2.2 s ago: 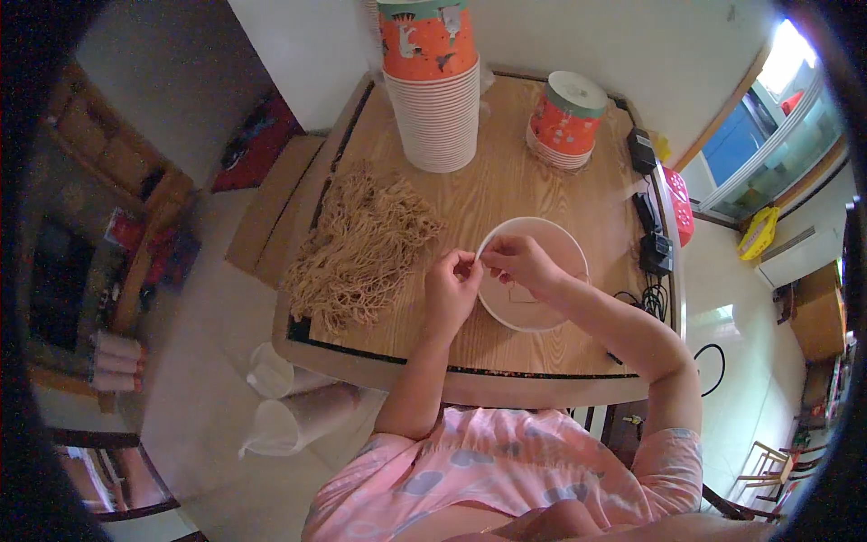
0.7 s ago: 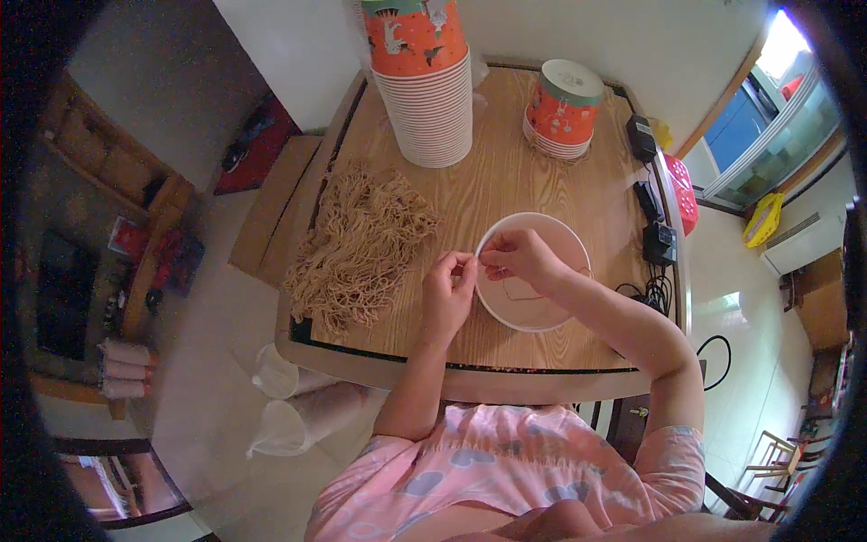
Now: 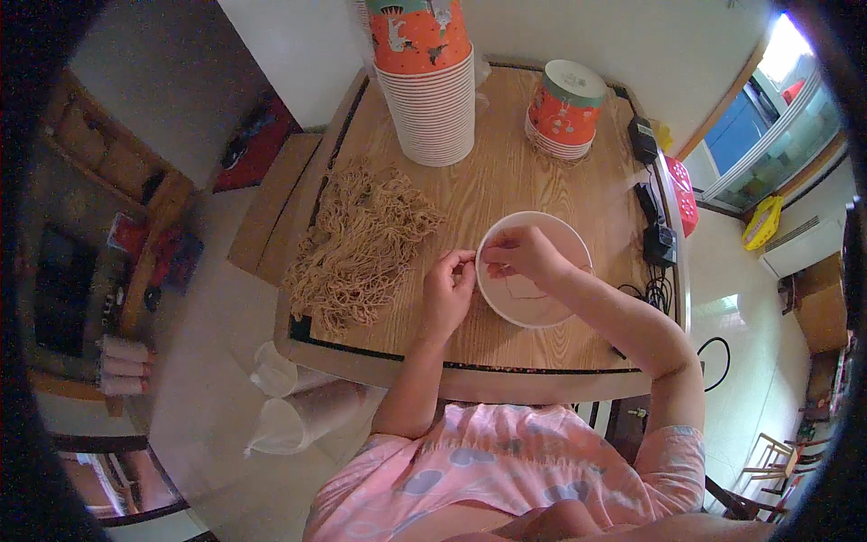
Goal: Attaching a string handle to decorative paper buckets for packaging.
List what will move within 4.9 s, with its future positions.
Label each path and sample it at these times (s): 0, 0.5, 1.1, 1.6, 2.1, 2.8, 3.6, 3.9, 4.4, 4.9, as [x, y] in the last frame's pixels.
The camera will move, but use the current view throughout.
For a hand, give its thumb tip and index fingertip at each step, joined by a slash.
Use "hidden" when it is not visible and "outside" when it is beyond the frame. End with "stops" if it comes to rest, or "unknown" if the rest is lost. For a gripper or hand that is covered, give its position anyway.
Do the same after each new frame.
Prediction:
tan string handle: [524, 297] [526, 296] [528, 296] [530, 296] [523, 276] [523, 266] [521, 267] [520, 271] [516, 264] [515, 266]

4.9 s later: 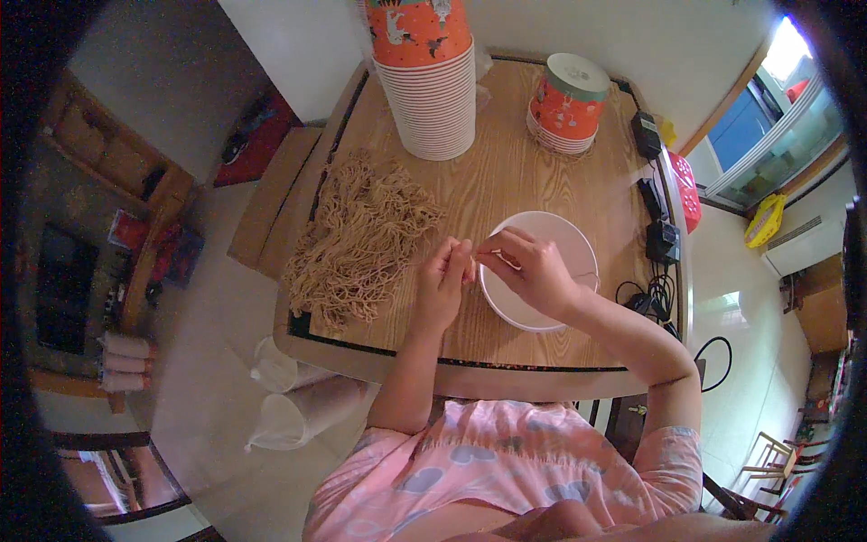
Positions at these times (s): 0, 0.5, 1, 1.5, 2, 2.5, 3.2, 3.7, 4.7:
tan string handle: [515, 263] [514, 262] [515, 262] [526, 277] [521, 281] [517, 281] [518, 281] [524, 280] [526, 278]
left hand: [464, 243]/[467, 266] [472, 255]/[474, 262] [476, 260]/[472, 259] [486, 242]/[481, 235] [486, 251]/[480, 248] [490, 251]/[489, 232] [487, 270]/[481, 260] [491, 276]/[483, 262] [493, 276]/[485, 260]
right hand: [487, 260]/[488, 253] [486, 259]/[488, 254] [489, 261]/[490, 255] [504, 243]/[508, 238] [502, 249]/[504, 244] [502, 249]/[503, 243] [500, 244]/[502, 241] [493, 251]/[495, 252] [494, 247]/[494, 250]

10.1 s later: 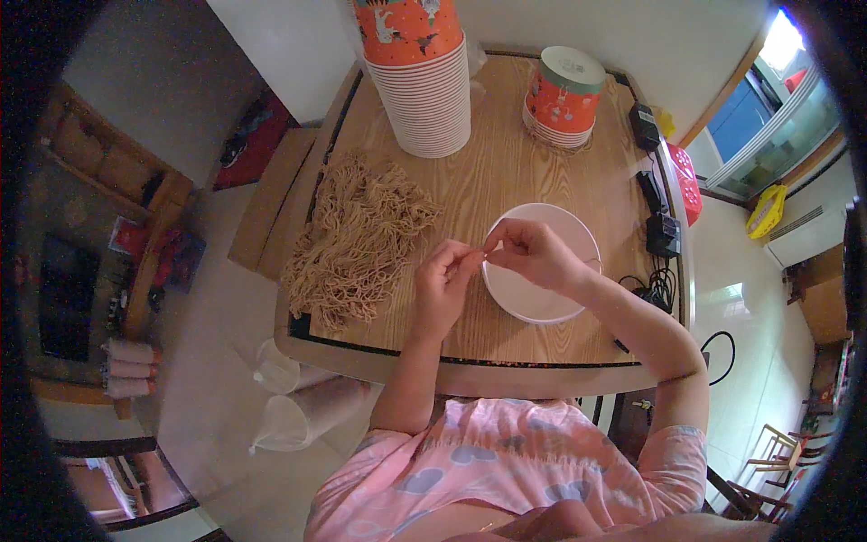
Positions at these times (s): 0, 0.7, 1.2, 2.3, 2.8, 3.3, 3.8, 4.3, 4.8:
paper bucket with white interior: [542, 264] [542, 264] [540, 264] [541, 264] [541, 265] [540, 265] [538, 264] [528, 328] [533, 332]
tan string handle: [523, 266] [540, 280] [525, 290] [526, 290] [526, 290] [525, 290] [530, 275] [526, 317] [524, 313]
left hand: [478, 255]/[475, 258] [468, 245]/[470, 236] [488, 260]/[485, 253] [472, 258]/[476, 246] [474, 259]/[480, 242] [472, 253]/[476, 245] [453, 240]/[459, 241] [467, 245]/[472, 244] [504, 249]/[501, 241]
right hand: [488, 259]/[492, 259] [500, 244]/[503, 241] [494, 252]/[493, 249] [494, 253]/[493, 251] [492, 252]/[492, 251] [491, 251]/[489, 253] [528, 234]/[529, 214] [575, 294]/[577, 280] [508, 267]/[501, 255]

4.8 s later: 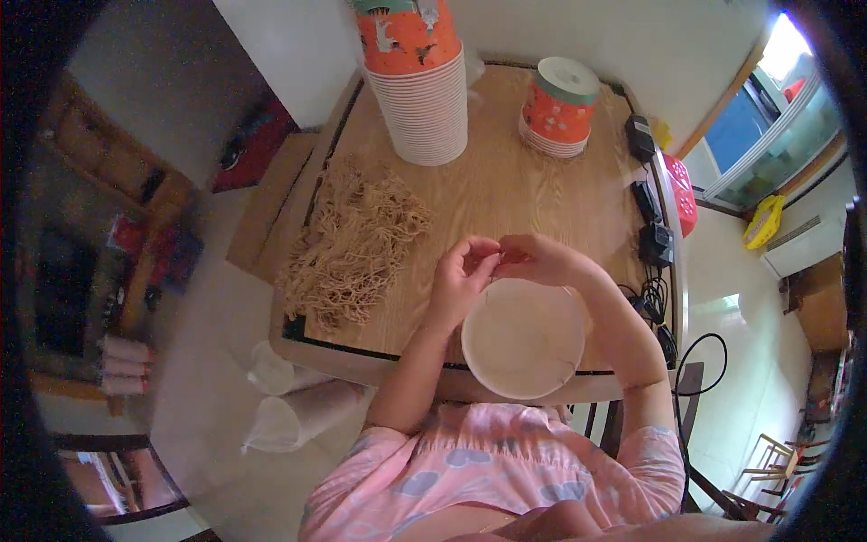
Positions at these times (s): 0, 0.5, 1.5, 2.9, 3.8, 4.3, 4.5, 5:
left hand: [496, 255]/[493, 247] [502, 254]/[498, 239] [508, 267]/[503, 260] [508, 263]/[505, 255] [506, 265]/[500, 261] stops
right hand: [499, 273]/[493, 262] [511, 258]/[514, 263] [521, 250]/[521, 255] [518, 247]/[521, 263] [517, 246]/[519, 257] [516, 259]/[516, 261] stops

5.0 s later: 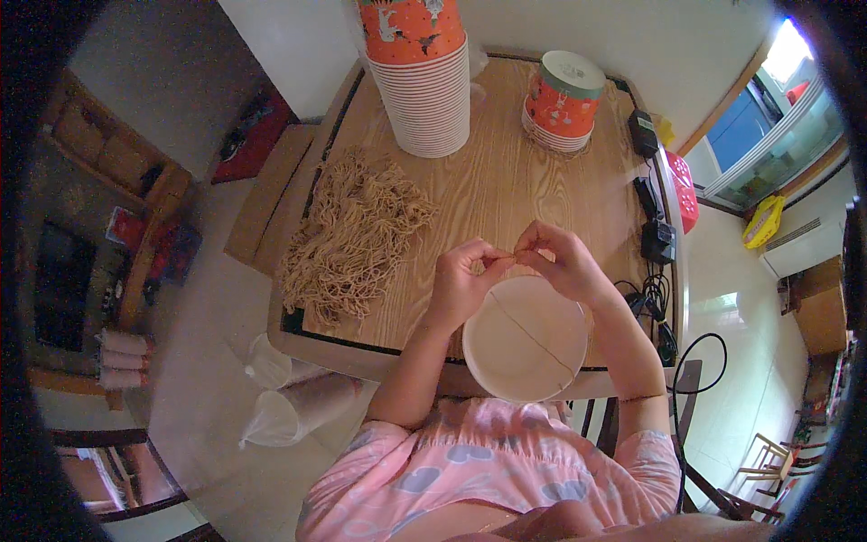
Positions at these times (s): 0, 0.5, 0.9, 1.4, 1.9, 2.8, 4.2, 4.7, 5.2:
paper bucket with white interior: [526, 340] [513, 327] [512, 328] [512, 312] [504, 326] [528, 339] [534, 341] stops
tan string handle: [518, 324] [512, 318] [513, 309] [516, 301] [519, 281] [506, 276] [516, 274] [513, 284] [515, 269]
left hand: [507, 262]/[501, 259] [490, 277]/[487, 263] [500, 274]/[499, 261] [507, 298]/[502, 269] [509, 272]/[510, 258] [486, 286]/[487, 280] [493, 288]/[505, 276] [507, 289]/[513, 279] [504, 289]/[510, 281]
right hand: [521, 256]/[521, 253] [541, 235]/[543, 232] [535, 252]/[538, 244] [546, 242]/[551, 237] [537, 255]/[541, 250] [529, 267]/[530, 259] [529, 267]/[532, 262] [517, 277]/[517, 269] [525, 254]/[530, 251]

